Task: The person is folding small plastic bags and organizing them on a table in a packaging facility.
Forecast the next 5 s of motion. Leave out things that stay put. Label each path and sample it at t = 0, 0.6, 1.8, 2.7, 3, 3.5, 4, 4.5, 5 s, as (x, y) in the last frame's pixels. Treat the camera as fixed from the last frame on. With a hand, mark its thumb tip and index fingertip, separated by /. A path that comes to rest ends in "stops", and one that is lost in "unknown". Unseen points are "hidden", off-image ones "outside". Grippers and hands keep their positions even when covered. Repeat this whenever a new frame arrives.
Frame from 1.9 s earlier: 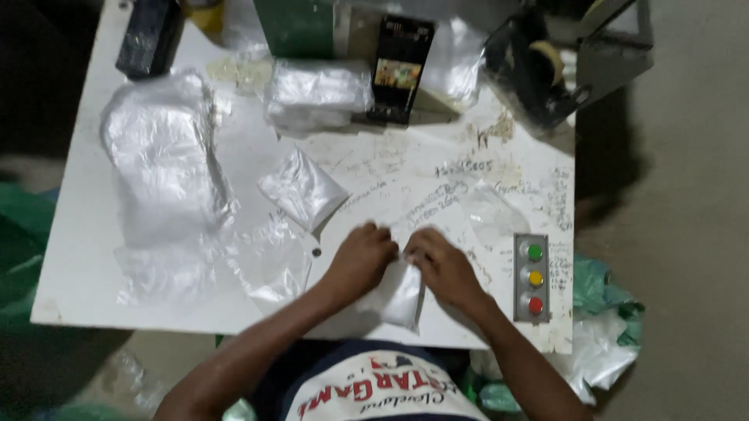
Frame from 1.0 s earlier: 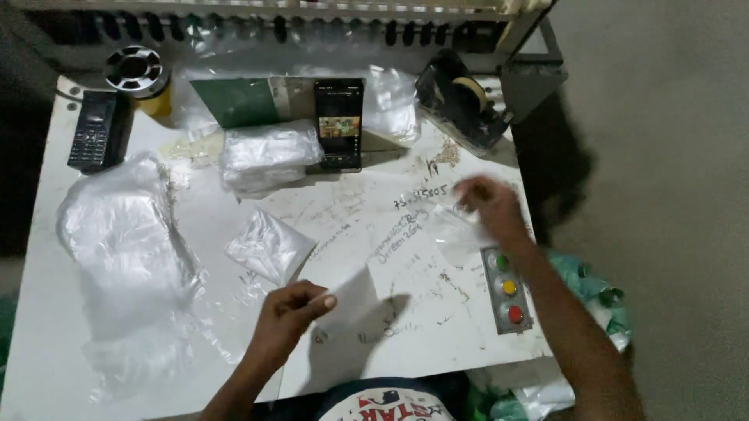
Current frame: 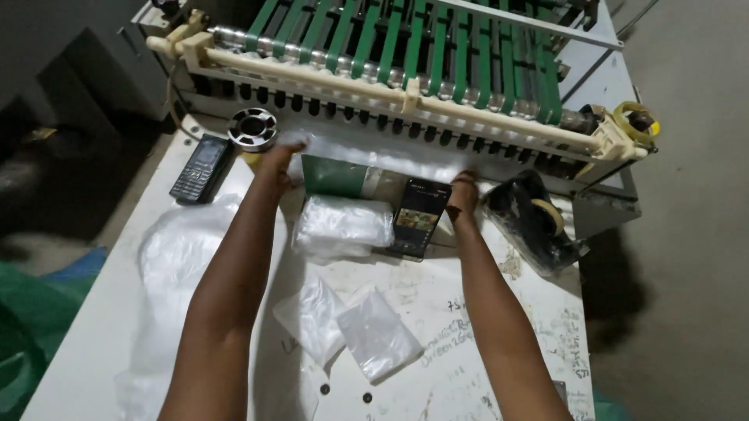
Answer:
bundle of clear plastic bags: (307, 152) (258, 143) outside outside (425, 420) (416, 405) outside outside outside
bundle of clear plastic bags: (439, 164) (478, 292) (494, 313) stops
single clear plastic bag: hidden hidden hidden hidden hidden hidden (162, 417) (158, 365) (394, 417)
left hand: (307, 131)/(304, 143) (255, 159)/(237, 146) outside outside outside (395, 418)/(361, 374) (286, 414)/(276, 380) (202, 403)/(204, 396) (362, 393)/(385, 410)
right hand: (440, 181)/(455, 178) (494, 323)/(478, 289) outside/(452, 420) outside outside outside/(428, 403) outside/(379, 393) outside/(400, 415) outside

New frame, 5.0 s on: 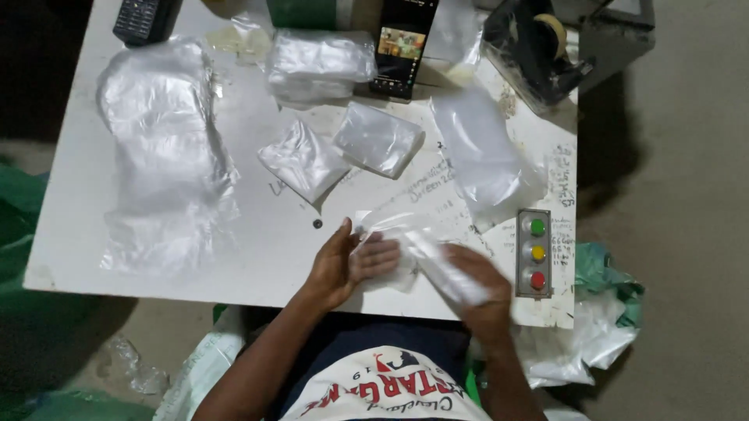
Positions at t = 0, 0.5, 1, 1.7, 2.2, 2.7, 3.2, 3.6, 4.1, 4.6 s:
bundle of clear plastic bags: (451, 275) (458, 267) (412, 258) (417, 220) (396, 217) (368, 238) (349, 213) (342, 219) (330, 222) (330, 222)
bundle of clear plastic bags: (486, 154) (486, 154) (486, 154) (486, 154) (486, 154) (486, 154) (477, 153) (474, 156) (456, 199) (514, 221)
single clear plastic bag: (390, 243) (401, 237) (415, 229) (409, 217) (396, 217) (367, 238) hidden hidden hidden hidden
left hand: (358, 223)/(381, 238) (372, 238)/(369, 234) (382, 245)/(396, 229) (435, 260)/(436, 256) (417, 280)/(423, 266) (367, 256)/(363, 228) (334, 236)/(326, 203) (351, 242)/(346, 222) (415, 235)/(381, 193) (479, 208)/(489, 204)
right hand: (438, 282)/(451, 258) (443, 269)/(446, 245) (419, 273)/(418, 250) (435, 237)/(437, 229) (434, 232)/(409, 232) (347, 267)/(345, 215) (495, 148)/(523, 127) (474, 157)/(506, 135) (450, 197)/(463, 179) (509, 219)/(492, 209)

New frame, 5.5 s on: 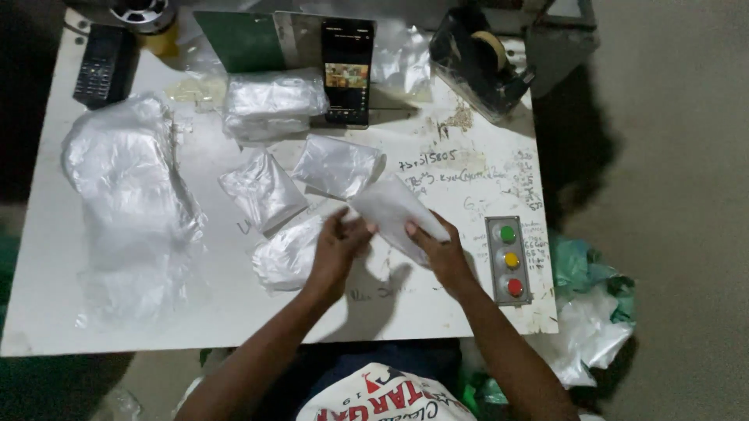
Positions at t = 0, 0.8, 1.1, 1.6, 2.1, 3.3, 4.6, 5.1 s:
bundle of clear plastic bags: (398, 216) (410, 253) (413, 276) (473, 278) (481, 276) (393, 257) (425, 211) (393, 255)
single clear plastic bag: hidden (140, 291) (174, 264) (422, 243) (419, 226) (328, 255) (425, 212) (391, 257)
left hand: (374, 222)/(348, 209) (119, 298)/(116, 302) (204, 277)/(205, 264) (391, 218)/(400, 234) (396, 223)/(393, 220) (313, 252)/(312, 250) (433, 273)/(431, 270) (398, 286)/(393, 247)
right hand: (405, 232)/(409, 212) (404, 261)/(414, 240) (411, 279)/(413, 258) (486, 288)/(484, 273) (481, 280)/(478, 262) (403, 267)/(384, 246) (442, 243)/(434, 239) (461, 243)/(458, 214)

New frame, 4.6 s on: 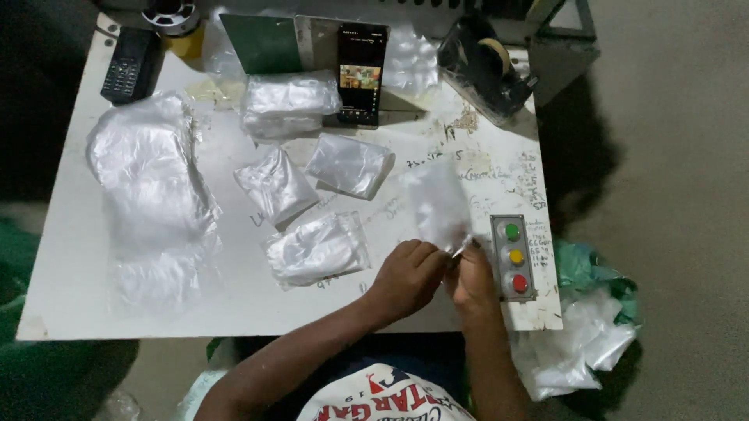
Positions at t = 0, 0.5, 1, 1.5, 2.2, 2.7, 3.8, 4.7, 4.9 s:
bundle of clear plastic bags: (316, 248) (316, 248) (316, 248) (316, 248) (316, 248) (316, 248) (316, 248) (379, 272) (381, 289)
bundle of clear plastic bags: (437, 207) (404, 249) (456, 259) (405, 283) (398, 289) (372, 225) (448, 201) (443, 171) (443, 171)
single clear plastic bag: (437, 207) (404, 249) hidden hidden hidden hidden hidden hidden hidden
left hand: (445, 264)/(443, 261) (409, 278)/(406, 240) (433, 261)/(435, 255) (402, 263)/(400, 243) (400, 271)/(396, 269) (376, 246)/(377, 236) (380, 242)/(373, 217) (372, 255)/(365, 239) (371, 260)/(370, 259)
right hand: (451, 239)/(444, 235) (471, 238)/(469, 209) (444, 275)/(458, 241) (416, 260)/(418, 248) (435, 263)/(437, 267) (524, 65)/(523, 71) (437, 214)/(447, 202) (384, 254)/(385, 234) (389, 255)/(388, 255)

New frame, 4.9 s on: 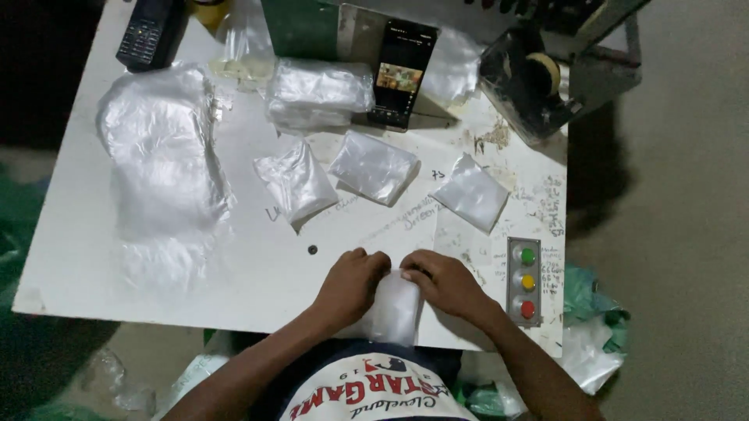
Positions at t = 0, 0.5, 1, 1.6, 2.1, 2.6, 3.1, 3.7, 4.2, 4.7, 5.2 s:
folded clear bag packet: (295, 181) (295, 181) (295, 181) (295, 181) (295, 181) (295, 181) (286, 180) (463, 269) hidden hidden hidden
bundle of clear plastic bags: (396, 306) (399, 314) (373, 243) (386, 243) (421, 272) (474, 198) (333, 189) (465, 273) hidden hidden hidden
bundle of clear plastic bags: (472, 193) (472, 193) (472, 193) (472, 193) (472, 193) (475, 180) (338, 186) (463, 270) hidden hidden hidden
bundle of clear plastic bags: hidden hidden hidden hidden hidden hidden hidden hidden (247, 14) (247, 14) outside
bundle of clear plastic bags: hidden hidden hidden hidden hidden hidden hidden hidden (445, 56) (445, 56) (442, 26)
left hand: (385, 273)/(384, 271) (394, 296)/(387, 292) (363, 263)/(361, 249) (400, 268)/(401, 264) (400, 251)/(408, 247) (375, 272)/(375, 258) (281, 198)/(273, 199) (404, 295)/(392, 256) (303, 197)/(288, 174) outside/(225, 45) (263, 8)/(240, 4)
right hand: (406, 270)/(404, 269) (415, 298)/(413, 303) (574, 81)/(560, 100) (470, 205)/(467, 214) (423, 273)/(428, 248) (493, 206)/(494, 187) (361, 191)/(362, 180) (460, 290)/(468, 271) (610, 367)/(667, 410) (456, 70)/(475, 89) (443, 64)/(457, 56)

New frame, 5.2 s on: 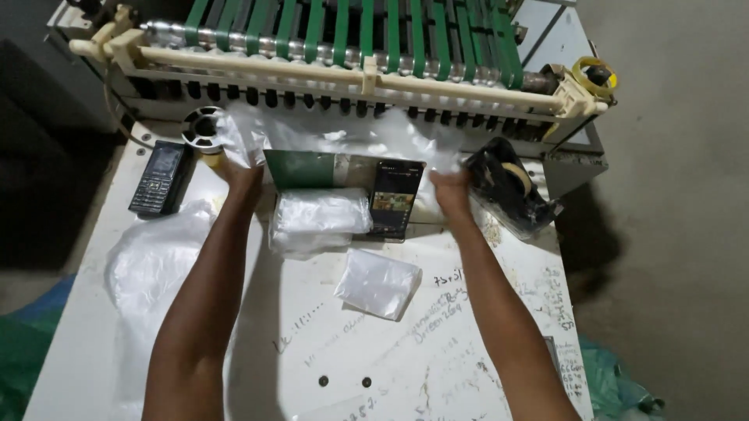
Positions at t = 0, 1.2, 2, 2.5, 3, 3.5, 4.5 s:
bundle of clear plastic bags: (248, 134) outside outside outside (381, 365) (367, 380) (394, 398)
bundle of clear plastic bags: (424, 143) (495, 288) stops
left hand: (264, 146)/(244, 144) outside outside outside/(313, 391) (377, 397)/(372, 389) (360, 368)/(337, 330) outside
right hand: (429, 173)/(441, 164) (413, 225)/(442, 210) (333, 381)/(320, 377) outside/(379, 419) (400, 417)/(392, 385) outside/(360, 369) (402, 400)/(399, 371)

